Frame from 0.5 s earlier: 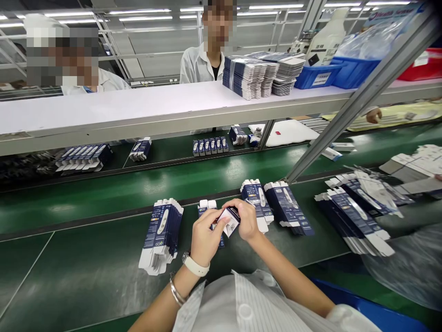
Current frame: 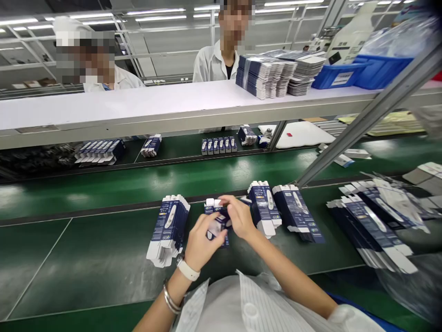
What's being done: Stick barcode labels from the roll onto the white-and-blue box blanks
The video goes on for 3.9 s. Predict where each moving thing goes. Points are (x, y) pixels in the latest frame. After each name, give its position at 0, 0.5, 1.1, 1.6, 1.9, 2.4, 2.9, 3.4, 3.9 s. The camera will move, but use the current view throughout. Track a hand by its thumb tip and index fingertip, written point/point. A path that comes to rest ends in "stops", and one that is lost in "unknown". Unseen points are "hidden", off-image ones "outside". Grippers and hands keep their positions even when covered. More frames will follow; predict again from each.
white-and-blue product box: (220, 221) (218, 223) (227, 239) stops
white-and-blue product box: (166, 226) (166, 226) (171, 217) (213, 214) (219, 204) (223, 212) (224, 218) (229, 218) (228, 219)
left hand: (219, 231)/(212, 214) (194, 235)/(191, 233) (183, 219)/(164, 209) (214, 221)/(214, 218) (217, 222)/(206, 204) (218, 217)/(218, 206) (222, 222)/(224, 212) (224, 220)/(225, 214) (224, 218)/(224, 213)
right hand: (232, 202)/(223, 198) (222, 228)/(225, 223) (224, 217)/(227, 211) (209, 206)/(211, 203) (226, 202)/(221, 195) (227, 210)/(225, 204) (230, 211)/(231, 198) (236, 208)/(221, 209) (236, 204)/(221, 210)

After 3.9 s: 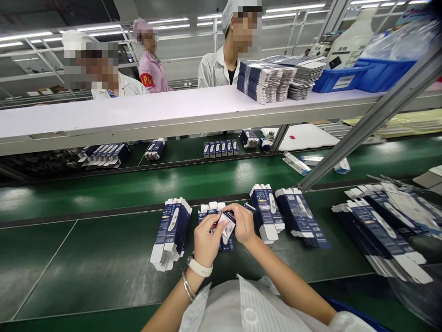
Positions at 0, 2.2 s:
right hand: (237, 208)/(223, 213) (229, 220)/(231, 213)

